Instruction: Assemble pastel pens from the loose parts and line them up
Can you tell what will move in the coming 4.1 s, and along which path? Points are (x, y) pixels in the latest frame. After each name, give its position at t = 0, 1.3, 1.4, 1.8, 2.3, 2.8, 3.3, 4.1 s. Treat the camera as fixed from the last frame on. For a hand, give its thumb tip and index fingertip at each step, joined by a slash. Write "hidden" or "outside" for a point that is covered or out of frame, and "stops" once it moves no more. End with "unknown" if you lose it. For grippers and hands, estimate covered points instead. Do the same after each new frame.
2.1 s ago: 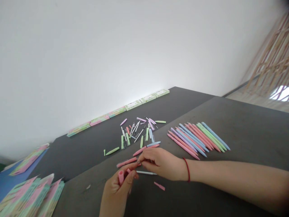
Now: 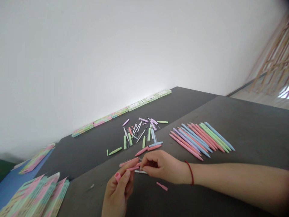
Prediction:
pink pen barrel: (118, 178) (120, 178) (120, 178) (119, 179) (118, 180) (121, 180) (122, 184) (126, 188)
thin pink clicker insert: (133, 169) (134, 168) (134, 168) (134, 169) (134, 170) (137, 169) (137, 170) (138, 174)
left hand: (131, 170)/(136, 160) (132, 171)/(136, 161) (132, 169)/(136, 160) (130, 169)/(135, 161) (129, 169)/(132, 158) (134, 172)/(136, 161) (136, 172)/(136, 168) (137, 177)/(140, 173)
right hand: (142, 171)/(142, 173) (143, 168)/(142, 169) (143, 167)/(143, 168) (142, 167)/(142, 170) (143, 167)/(142, 171) (143, 168)/(142, 172) (140, 168)/(142, 174) (143, 178)/(144, 176)

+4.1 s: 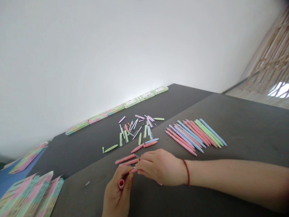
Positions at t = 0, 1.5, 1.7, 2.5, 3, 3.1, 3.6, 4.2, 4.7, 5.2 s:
pink pen barrel: (121, 184) (125, 181) (124, 182) (121, 184) (123, 169) (120, 166) (111, 140) hidden hidden (114, 172)
thin pink clicker insert: (133, 171) (136, 170) (136, 170) (136, 173) (132, 159) (133, 156) (137, 158) stops
thin pink clicker insert: hidden hidden hidden hidden hidden hidden hidden hidden (128, 121) (129, 167)
left hand: (132, 173)/(136, 169) (136, 173)/(139, 172) (135, 173)/(138, 171) (133, 174)/(134, 183) (126, 164)/(128, 158) (122, 161)/(124, 155) (116, 139)/(117, 143) (123, 130)/(125, 131) (126, 123)/(126, 125) (128, 167)/(129, 164)
right hand: (138, 175)/(139, 172) (138, 173)/(140, 171) (138, 172)/(139, 171) (137, 171)/(140, 179) (146, 139)/(147, 142) (145, 145)/(145, 147) (143, 158)/(142, 160) (144, 150)/(143, 152) (142, 152)/(141, 153) (141, 159)/(136, 161)

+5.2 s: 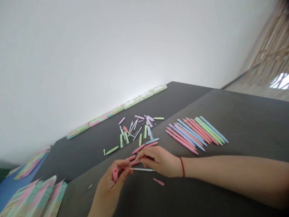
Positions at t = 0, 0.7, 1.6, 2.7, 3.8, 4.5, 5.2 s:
pink pen barrel: (115, 175) (115, 199) (119, 196) (125, 188) (135, 189) (120, 183) (124, 179)
white ink refill: (142, 169) (142, 169) (142, 169) (142, 169) hidden (142, 170) outside
thin pink clicker insert: (130, 169) (134, 178) (136, 180) (138, 179) hidden hidden hidden
left hand: (129, 169)/(130, 167) (128, 185)/(130, 184) (132, 184)/(133, 185) (137, 180)/(137, 185) (137, 177)/(141, 185) (121, 179)/(127, 184) (123, 180)/(128, 179)
right hand: (142, 161)/(137, 164) (143, 177)/(138, 177) (138, 182)/(138, 185) (139, 182)/(141, 183) (135, 180)/(124, 174) (157, 184)/(158, 177) (153, 161)/(153, 161)

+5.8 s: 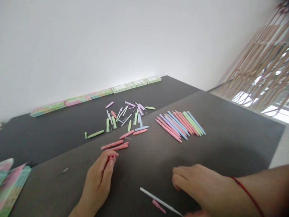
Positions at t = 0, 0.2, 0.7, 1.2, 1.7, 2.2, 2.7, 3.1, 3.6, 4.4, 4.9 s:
pink pen barrel: (112, 159) (112, 158) (115, 165) (115, 159) (118, 159) (117, 158) (110, 159) (112, 158) (122, 160) (124, 159) hidden
white ink refill: (160, 201) (160, 201) (141, 188) (133, 160) (134, 152) (135, 153) (137, 150) (135, 150) (133, 155) (133, 155) (134, 160)
left hand: (113, 160)/(117, 158) (112, 159)/(116, 159) (117, 167)/(121, 165) (117, 161)/(121, 157) (119, 159)/(126, 149) (120, 158)/(126, 148) (91, 153)/(96, 148) (105, 161)/(112, 154) (123, 163)/(125, 163) (123, 162)/(127, 160) (124, 167)/(130, 165)
right hand: outside/(181, 195) outside/(182, 206) (158, 180)/(157, 175) (151, 155)/(151, 155) (151, 146)/(151, 149) (151, 147)/(152, 150) (151, 145)/(151, 147) (148, 145)/(148, 147) (142, 152)/(142, 154) (139, 153)/(138, 155) (138, 157)/(138, 160)

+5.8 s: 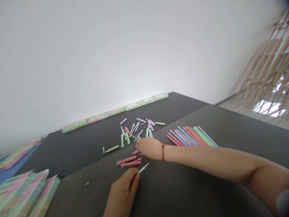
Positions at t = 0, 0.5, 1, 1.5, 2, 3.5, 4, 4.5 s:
pink pen barrel: hidden (131, 185) (130, 185) (135, 185) (135, 187) (133, 190) (138, 191) (136, 192)
white ink refill: (143, 168) (140, 166) (136, 162) (137, 161) (136, 163) (130, 169) (138, 162) (139, 163)
pink tapered pen tip: (136, 152) (146, 162) (140, 178) (139, 181) (139, 182) (145, 184) (144, 177) (140, 177)
left hand: (139, 177)/(139, 183) (138, 173)/(138, 181) (137, 167)/(139, 175) (138, 168)/(141, 176) (138, 170)/(140, 179) (136, 177)/(141, 177) (141, 174)/(142, 164) (141, 175)/(148, 171)
right hand: (140, 149)/(139, 150) (145, 164)/(147, 171) (139, 181)/(142, 182) (135, 184)/(141, 184) (135, 185)/(141, 186) (143, 183)/(146, 187) (143, 178)/(146, 183) (139, 177)/(142, 182)

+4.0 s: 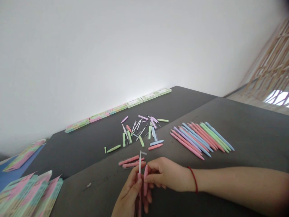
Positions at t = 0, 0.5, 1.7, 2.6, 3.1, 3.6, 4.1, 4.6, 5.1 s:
pink pen barrel: (140, 194) (138, 195) (132, 179) (137, 185) (133, 183) (136, 182) (137, 183) (135, 181) (135, 182)
white ink refill: (140, 163) (140, 164) (141, 166) (146, 170) (142, 168) (144, 171) (144, 173) (142, 169) (142, 171)
pink tapered pen tip: (146, 180) (143, 180) (153, 149) (155, 155) (155, 150) (154, 156) (154, 165) (154, 146) (153, 152)
left hand: (144, 176)/(145, 164) (143, 178)/(151, 172) (136, 177)/(139, 183) (140, 183)/(142, 193) (138, 180)/(142, 187) (141, 181)/(143, 187) (141, 181)/(144, 187) (138, 179)/(142, 182) (139, 179)/(143, 184)
right hand: (145, 180)/(149, 186) (141, 179)/(145, 184) (151, 151)/(151, 151) (155, 151)/(156, 156) (154, 150)/(154, 152) (154, 159)/(150, 161) (154, 167)/(147, 169) (154, 143)/(152, 148) (151, 151)/(151, 154)

